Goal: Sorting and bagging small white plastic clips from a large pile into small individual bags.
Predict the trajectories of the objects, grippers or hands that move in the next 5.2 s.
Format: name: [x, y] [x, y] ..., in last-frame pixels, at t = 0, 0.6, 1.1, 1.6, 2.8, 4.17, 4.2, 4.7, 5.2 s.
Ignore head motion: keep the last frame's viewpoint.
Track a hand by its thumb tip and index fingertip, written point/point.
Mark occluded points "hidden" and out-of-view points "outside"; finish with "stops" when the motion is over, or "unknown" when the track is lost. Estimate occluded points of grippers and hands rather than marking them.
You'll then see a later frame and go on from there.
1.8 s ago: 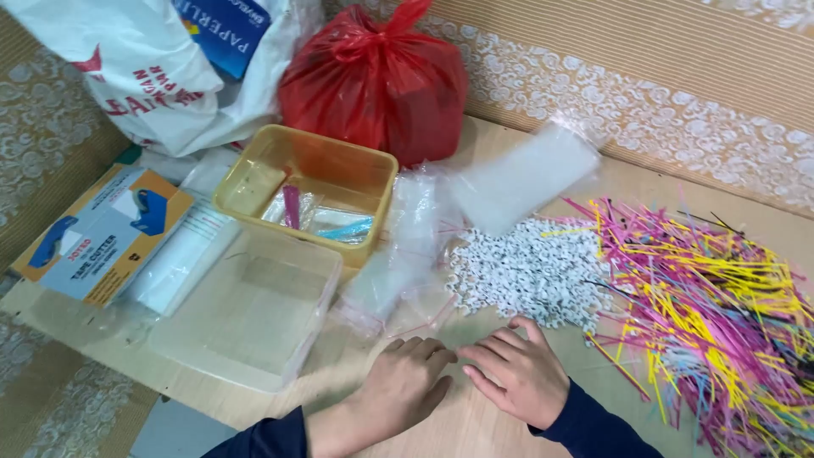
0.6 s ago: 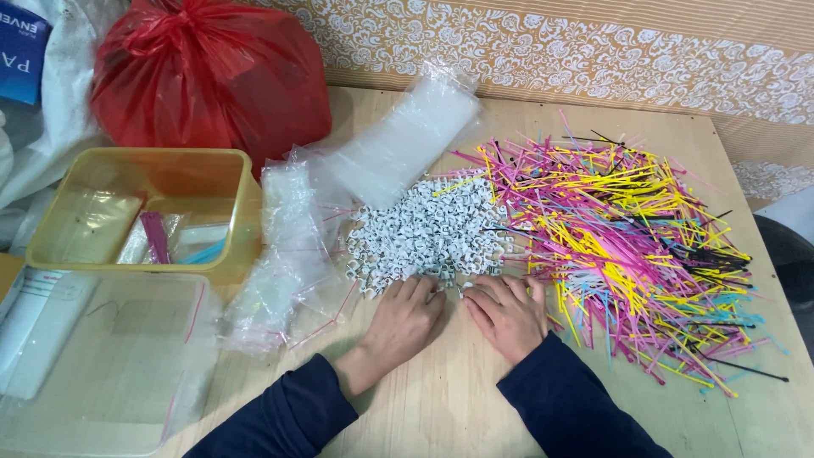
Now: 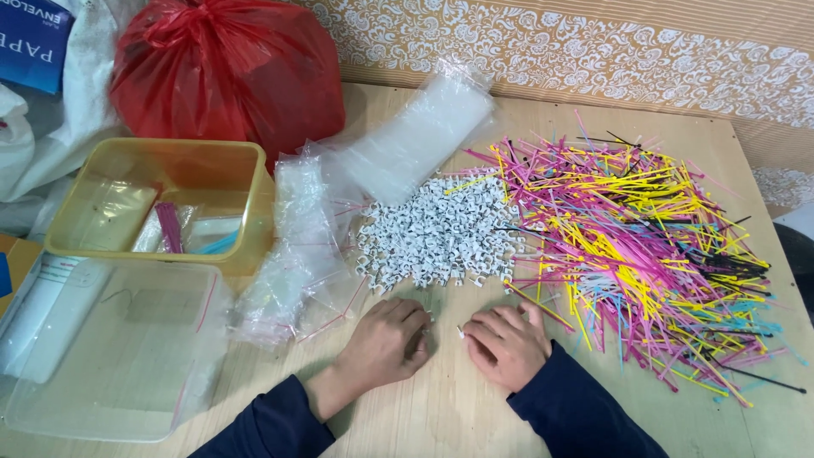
left hand: [423, 339]/[426, 323] [425, 340]/[432, 333] [427, 335]/[435, 327] [416, 292]/[416, 281] [403, 300]/[415, 291] [429, 329]/[434, 325] [431, 335]/[439, 330] [416, 297]/[420, 276] [421, 301]/[418, 292]
right hand: [468, 333]/[466, 330] [437, 327]/[438, 322] [451, 321]/[451, 312] [438, 344]/[437, 336] [453, 328]/[440, 324] [477, 297]/[474, 285] [479, 295]/[477, 281] [464, 321]/[452, 318] [451, 306]/[441, 292]

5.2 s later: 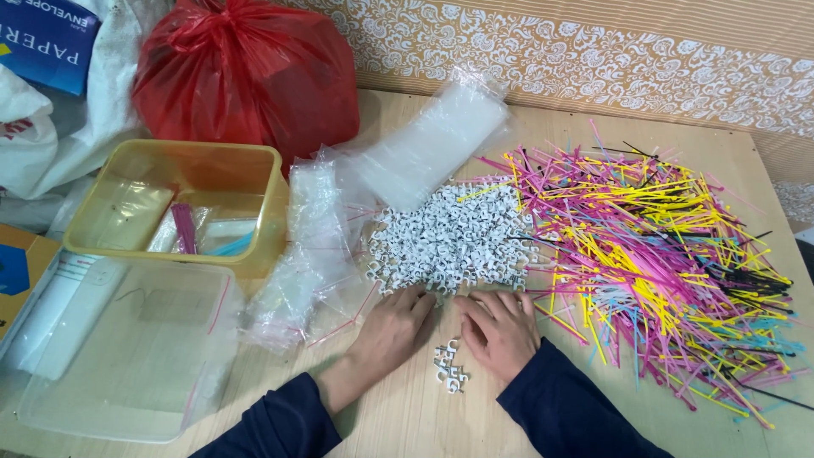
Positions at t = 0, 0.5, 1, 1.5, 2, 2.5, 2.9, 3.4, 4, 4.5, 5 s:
left hand: [433, 309]/[431, 300] [440, 315]/[445, 293] [440, 313]/[438, 306] [448, 320]/[454, 310] [445, 345]/[456, 339] [438, 311]/[440, 304] [444, 324]/[444, 317] [439, 309]/[441, 288] [443, 315]/[443, 302] [440, 314]/[439, 308] [437, 316]/[442, 295]
right hand: [464, 315]/[455, 301] [463, 312]/[457, 299] [466, 339]/[455, 343] [473, 339]/[454, 337] [474, 326]/[461, 310] [465, 345]/[449, 342] [472, 317]/[456, 294] [467, 340]/[451, 327] [469, 305]/[454, 285] [465, 327]/[457, 323] [464, 346]/[446, 340]

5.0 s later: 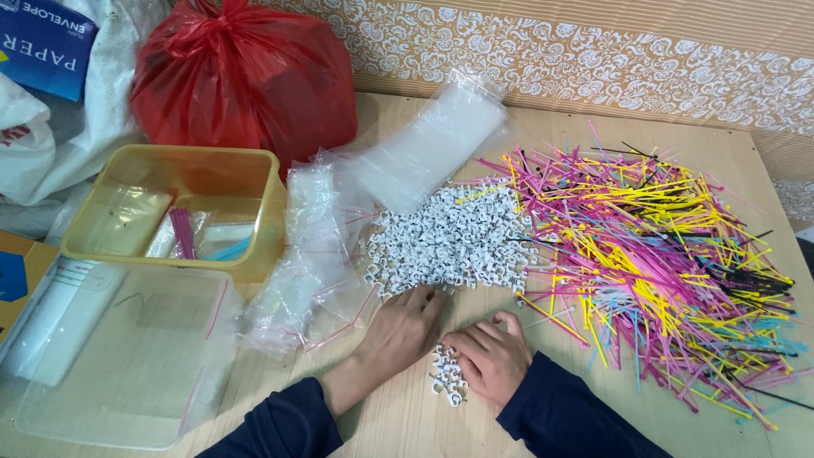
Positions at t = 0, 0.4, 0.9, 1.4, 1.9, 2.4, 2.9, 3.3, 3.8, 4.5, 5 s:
small clear zip bag: hidden hidden hidden [335, 309] [342, 315] [352, 321] [444, 344] [451, 352] [430, 379] [426, 360] [397, 324]
left hand: [436, 318]/[441, 296] [432, 345]/[442, 342] [402, 343]/[411, 330] [331, 344]/[330, 323] [333, 337]/[328, 333] [343, 336]/[326, 328] [430, 337]/[429, 341] [448, 340]/[448, 342] [437, 340]/[458, 342] [442, 361]/[457, 321] [388, 280]/[424, 290]
right hand: [464, 347]/[445, 341] [474, 334]/[452, 319] [440, 326]/[431, 319] [363, 338]/[363, 313] [362, 321]/[359, 318] [376, 317]/[368, 317] [472, 331]/[458, 311] [459, 333]/[459, 326] [457, 356]/[461, 353] [455, 381]/[461, 364] [470, 394]/[435, 354]

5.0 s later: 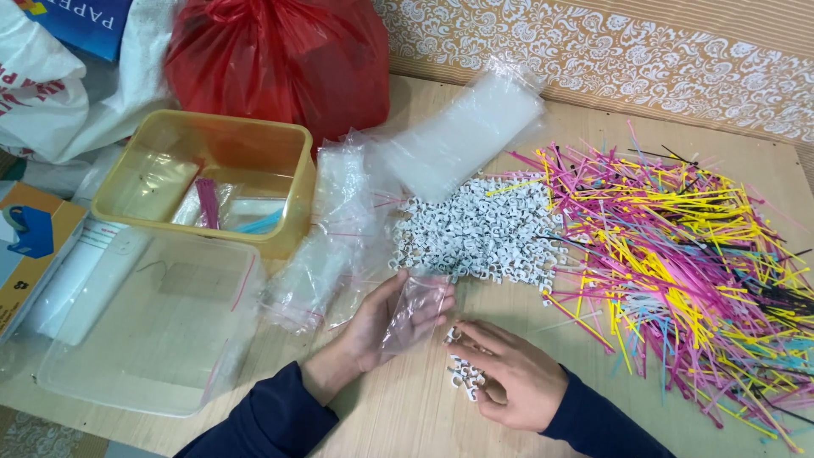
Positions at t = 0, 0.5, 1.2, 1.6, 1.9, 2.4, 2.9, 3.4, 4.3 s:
small clear zip bag: [413, 314] [414, 321] [434, 358] [434, 356] [420, 329] [415, 321] [425, 337] [434, 352] [420, 321]
left hand: [408, 268]/[444, 281] [414, 277]/[449, 289] [455, 339]/[477, 350] [451, 335]/[479, 344] [418, 292]/[454, 297] [409, 278]/[447, 286] [430, 301]/[466, 312] [440, 322]/[475, 334] [410, 279]/[449, 288]
right hand: [482, 391]/[448, 348] [483, 346]/[472, 346] [485, 344]/[475, 341] [488, 347]/[477, 330] [483, 364]/[481, 326] [481, 357]/[469, 357] [494, 330]/[491, 318] [494, 342]/[486, 335] [471, 358]/[453, 346]

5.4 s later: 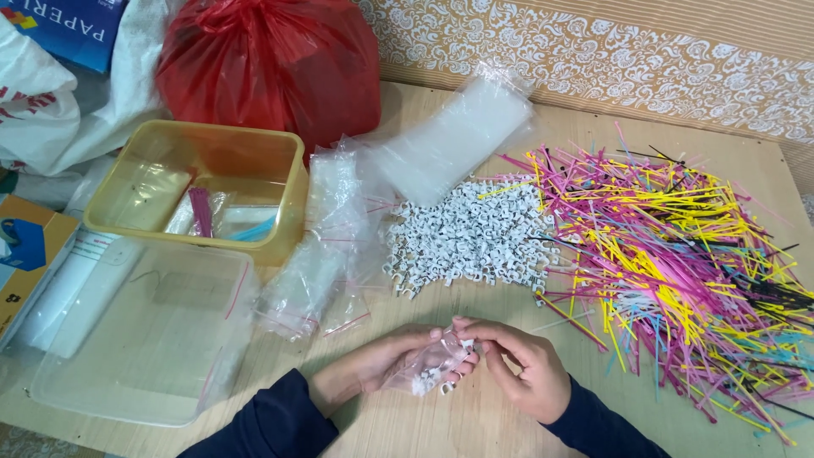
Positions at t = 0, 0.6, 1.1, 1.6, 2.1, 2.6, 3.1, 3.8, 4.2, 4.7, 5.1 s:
small clear zip bag: [432, 361] [435, 365] [409, 318] [407, 320] [438, 364] [439, 366] [422, 338] [439, 361] [440, 344] [460, 318] [466, 312]
small batch of white plastic clips: [439, 371] [427, 385] [418, 338] [416, 339] [428, 382] [432, 381] [424, 352] [435, 373] [437, 356] [457, 335] [456, 333]
left hand: [443, 330]/[473, 349] [438, 337]/[472, 351] [393, 278]/[433, 282] [392, 278]/[435, 282] [442, 332]/[475, 348] [443, 335]/[471, 351] [414, 306]/[449, 315] [437, 330]/[475, 346] [415, 325]/[461, 322] [451, 340]/[455, 330] [457, 347]/[456, 334]
right hand: [488, 342]/[460, 335] [483, 342]/[469, 332] [445, 404]/[423, 377] [460, 374]/[451, 377] [487, 342]/[477, 322] [491, 353]/[463, 340] [474, 344]/[460, 326] [487, 344]/[474, 327] [452, 361]/[449, 352] [461, 353]/[463, 316] [465, 346]/[460, 339]

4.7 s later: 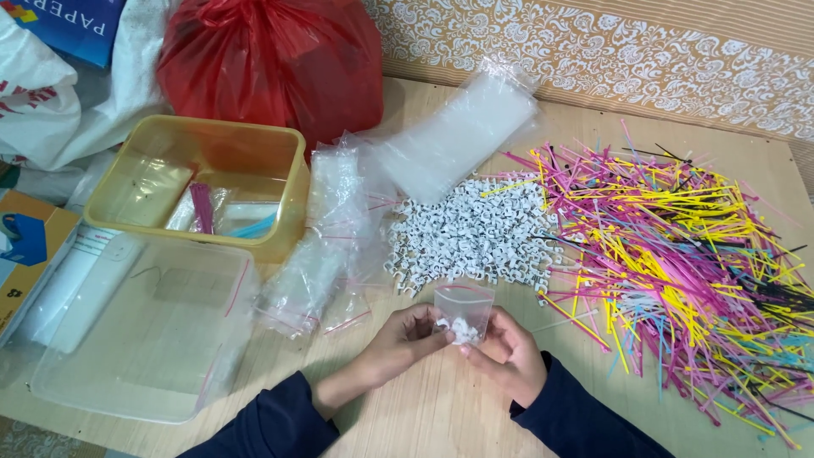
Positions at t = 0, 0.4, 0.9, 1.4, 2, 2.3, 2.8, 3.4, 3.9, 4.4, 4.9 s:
small clear zip bag: [462, 314] [468, 309] [473, 329] [465, 317] [464, 329] [457, 326] [461, 332] [457, 358] [454, 364] [453, 357] [459, 361]
small batch of white plastic clips: [459, 331] [458, 329] [459, 334] [460, 331] [459, 342] [456, 348] [456, 356] [455, 379] [449, 383] [448, 375] [454, 381]
left hand: [452, 336]/[456, 326] [458, 343]/[458, 330] [456, 354]/[449, 325] [455, 343]/[456, 331] [454, 339]/[451, 336] [452, 333]/[459, 323] [456, 341]/[457, 333] [458, 362]/[454, 352] [447, 337]/[429, 339] [448, 332]/[438, 333] [447, 332]/[444, 338]
right hand: [462, 349]/[465, 312] [466, 342]/[462, 335] [468, 347]/[467, 335] [469, 349]/[467, 326] [464, 348]/[462, 313] [458, 353]/[456, 327] [464, 345]/[460, 330] [471, 338]/[469, 338] [472, 340]/[471, 349] [480, 333]/[478, 349] [472, 339]/[471, 349]

